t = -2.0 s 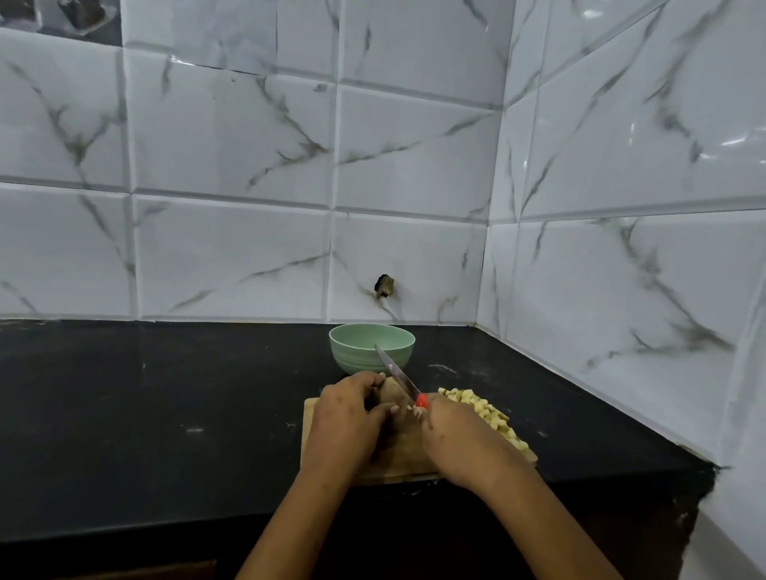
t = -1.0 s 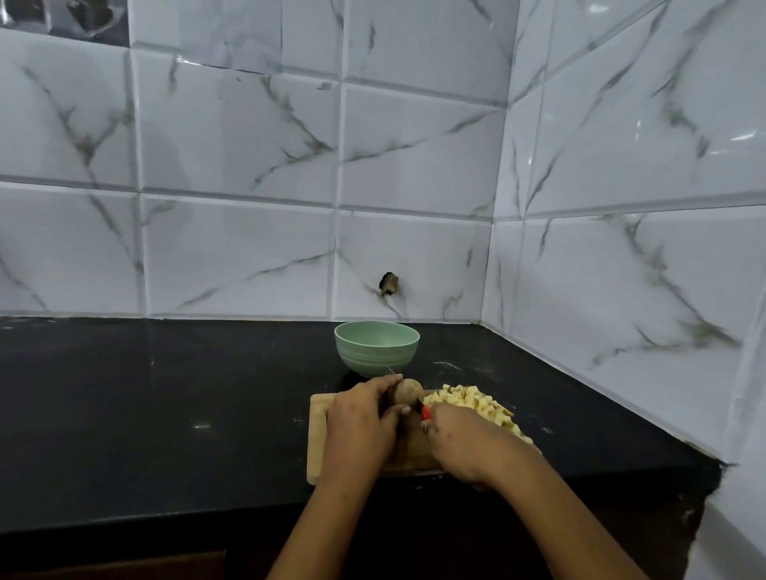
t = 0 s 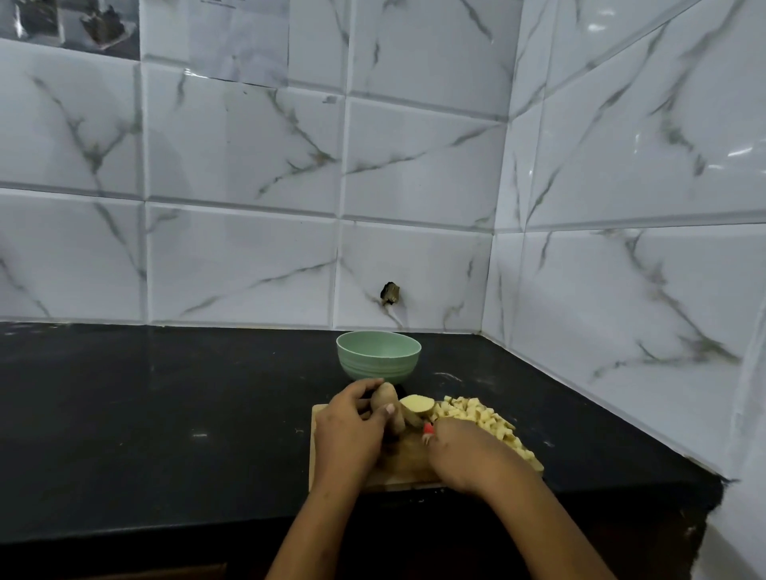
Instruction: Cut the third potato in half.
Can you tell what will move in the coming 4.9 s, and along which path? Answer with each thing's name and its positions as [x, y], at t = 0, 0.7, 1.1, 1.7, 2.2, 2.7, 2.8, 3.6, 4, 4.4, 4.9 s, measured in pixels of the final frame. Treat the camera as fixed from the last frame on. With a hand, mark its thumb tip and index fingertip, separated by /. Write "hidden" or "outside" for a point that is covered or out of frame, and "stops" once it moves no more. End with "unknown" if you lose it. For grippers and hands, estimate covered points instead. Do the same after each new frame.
red-handled knife: [419, 422] [402, 388] [398, 384] [405, 414] [403, 429] [401, 444] [405, 449] [455, 408] [457, 412] [428, 408] [432, 406]
thick round potato piece: hidden hidden hidden hidden hidden [395, 408] [393, 407] [399, 403] [383, 399] [348, 408] [351, 408]
left hand: [389, 403]/[385, 375] [397, 415]/[388, 371] [392, 415]/[393, 374] [391, 411]/[389, 372] [394, 421]/[394, 380] [376, 404]/[372, 368] [373, 401]/[378, 368] [415, 424]/[399, 372] [390, 416]/[395, 383] [353, 422]/[361, 386] [344, 392]/[334, 366]
right hand: [428, 438]/[427, 452] [413, 415]/[415, 431] [407, 413]/[410, 420] [411, 438]/[411, 441] [407, 451]/[401, 436] [422, 495]/[417, 475] [429, 502]/[424, 490] [464, 433]/[464, 463] [467, 437]/[460, 467] [437, 432]/[433, 461] [438, 432]/[429, 458]

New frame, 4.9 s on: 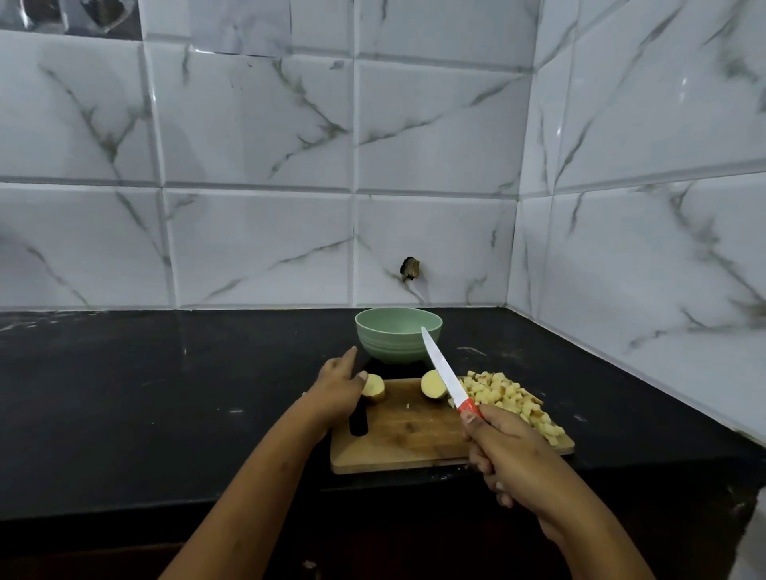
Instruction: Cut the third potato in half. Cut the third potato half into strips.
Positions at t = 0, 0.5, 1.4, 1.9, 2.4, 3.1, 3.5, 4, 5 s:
red-handled knife: [452, 383] [438, 343] [404, 363] [449, 369] [454, 406] [448, 415] [434, 397] [447, 413] [465, 383]
potato half for slicing into strips: [434, 384] [433, 384] [412, 409] [434, 413] [435, 414] [435, 415] [430, 415] [433, 413] [438, 415]
left hand: [364, 370]/[353, 344] [341, 366]/[340, 342] [397, 394]/[395, 383] [439, 403]/[428, 379] [437, 403]/[428, 379] [437, 404]/[424, 384] [433, 403]/[426, 385] [433, 405]/[425, 388] [431, 399]/[434, 388]
right hand: [459, 409]/[450, 435] [434, 379]/[452, 363] [416, 393]/[413, 393] [455, 384]/[459, 381] [467, 419]/[469, 422] [465, 467]/[458, 445] [454, 459]/[451, 431] [470, 471]/[461, 441] [473, 395]/[474, 411]

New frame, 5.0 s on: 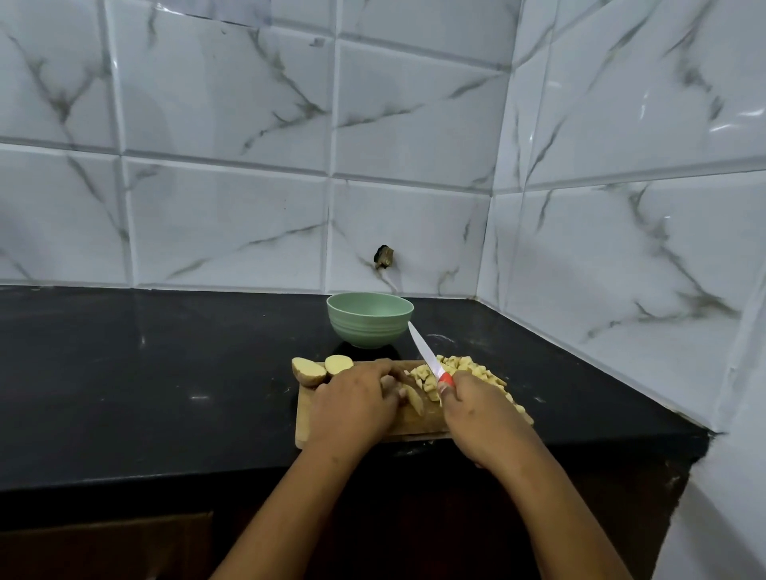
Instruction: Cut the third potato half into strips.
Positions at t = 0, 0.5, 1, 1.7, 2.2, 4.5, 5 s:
red-handled knife: [433, 362] [427, 358] [438, 384] [426, 394] [442, 382] hidden [440, 393]
left hand: [400, 377]/[404, 368] [391, 368]/[397, 353] [417, 396]/[419, 372] [416, 401]/[409, 383] [411, 386]/[416, 366] [410, 379]/[409, 365] [411, 385]/[411, 376]
right hand: [441, 373]/[441, 389] [436, 369]/[433, 381] [447, 391]/[437, 377] [439, 431]/[437, 446] [458, 409]/[451, 406] unknown

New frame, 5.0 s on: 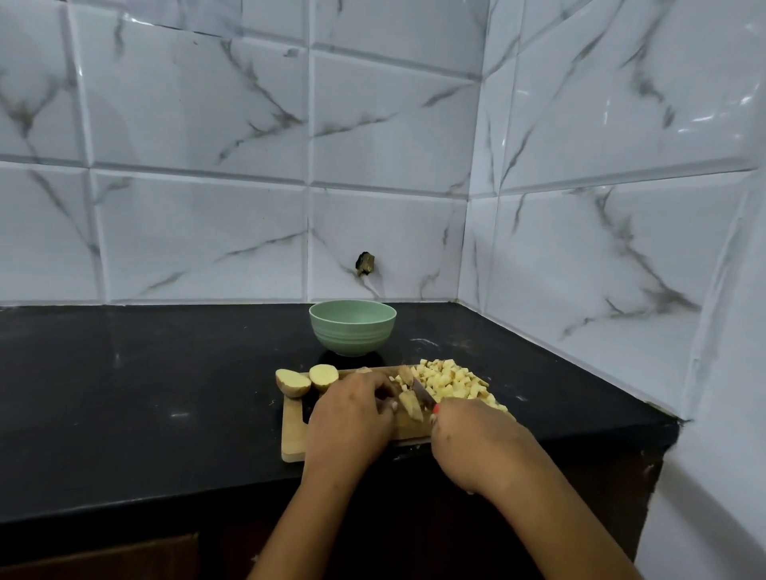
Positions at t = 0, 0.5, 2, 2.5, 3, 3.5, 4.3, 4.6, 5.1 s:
red-handled knife: [425, 398] [426, 423] [396, 357] [394, 350] [393, 350] [385, 333] [386, 359] [376, 365] [382, 374]
potato half for slicing into strips: [403, 402] [400, 397] [391, 394] [383, 388] [387, 388] [376, 378] [375, 386] [371, 389] [375, 396]
left hand: [396, 392]/[396, 382] [406, 391]/[405, 376] [373, 391]/[396, 363] [363, 372]/[375, 369] [371, 371]/[374, 374] [355, 377]/[368, 375] [360, 375]/[370, 376] [365, 376]/[370, 371] [375, 392]/[372, 371]
right hand: [450, 436]/[439, 444] [434, 440]/[440, 459] [404, 383]/[407, 373] [393, 381]/[398, 368] [395, 389]/[391, 379] [394, 365]/[391, 359] [390, 373]/[393, 371] [374, 380]/[383, 396] [390, 377]/[390, 394]

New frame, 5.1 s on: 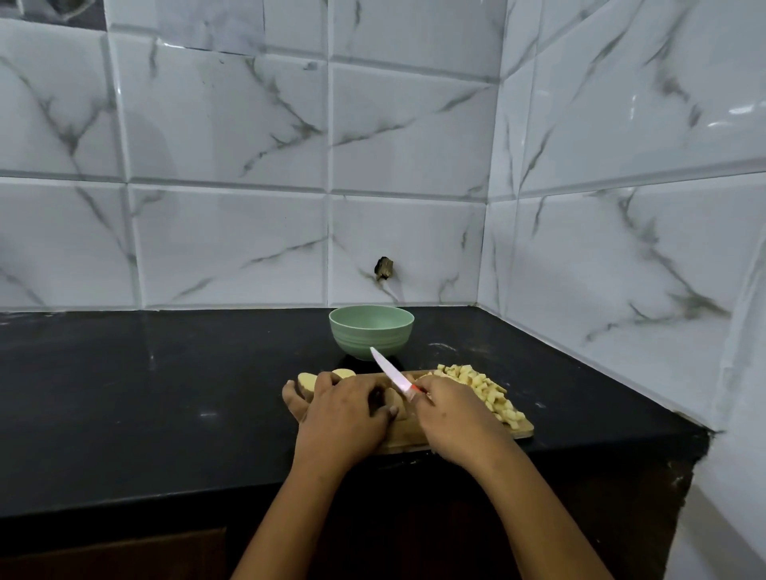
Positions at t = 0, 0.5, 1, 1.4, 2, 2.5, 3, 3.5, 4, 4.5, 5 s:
red-handled knife: [399, 379] [405, 398] [398, 394] [395, 397] [414, 420] [424, 418] [396, 399] [423, 400] [408, 364] [408, 364] [423, 365]
potato half for slicing into strips: [393, 401] [393, 401] [392, 401] [391, 401] [397, 400] [398, 397] [396, 393] [394, 394] [395, 391] [395, 400] [406, 413]
left hand: [392, 397]/[389, 376] [394, 395]/[389, 377] [393, 396]/[388, 383] [390, 395]/[386, 382] [393, 394]/[394, 367] [406, 395]/[390, 365] [394, 385]/[390, 365] [381, 383]/[387, 362] [379, 384]/[377, 361] [378, 383]/[371, 363] [385, 373]/[385, 367]
right hand: [407, 382]/[406, 399] [419, 413]/[415, 407] [424, 426]/[411, 407] [420, 418]/[405, 399] [431, 432]/[431, 443] [434, 417]/[432, 439] [419, 417]/[409, 408] [434, 396]/[437, 408] [405, 384]/[421, 378] [414, 395]/[420, 392] [418, 400]/[427, 389]

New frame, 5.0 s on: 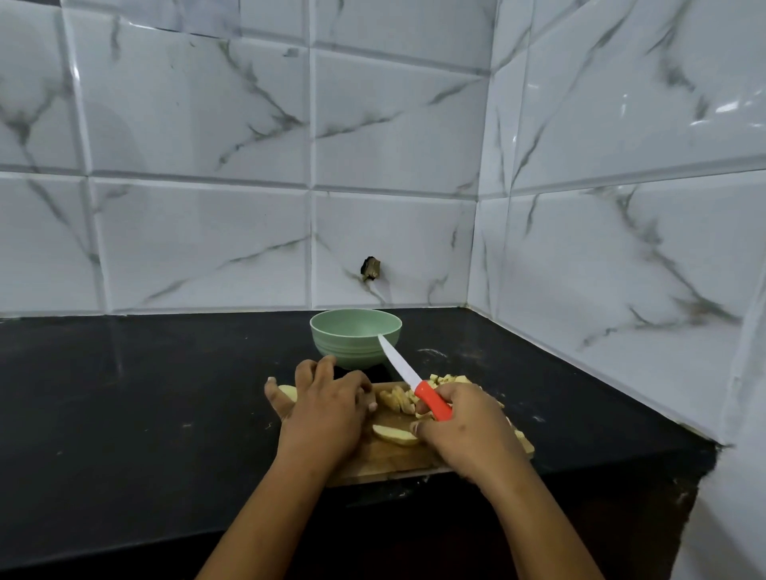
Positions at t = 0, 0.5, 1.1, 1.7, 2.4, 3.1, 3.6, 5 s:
red-handled knife: [413, 379] [398, 390] [407, 382] [400, 388] [419, 410] [420, 439] [410, 431] [449, 442]
potato half for slicing into strips: [394, 433] [386, 428] [385, 427] [393, 419] [400, 427] [394, 427] [394, 425] [411, 421]
left hand: [371, 387]/[371, 379] [369, 382]/[369, 370] [384, 382]/[375, 377] [376, 398]/[380, 395] [406, 423]/[392, 409] [401, 424]/[392, 408] [400, 416]/[392, 405] [386, 407]/[387, 398]
right hand: [407, 419]/[418, 406] [385, 419]/[413, 418] [384, 418]/[421, 417] [392, 419]/[417, 413] [431, 414]/[429, 411] [441, 446]/[423, 417] [437, 460]/[418, 439] [467, 448]/[451, 419]

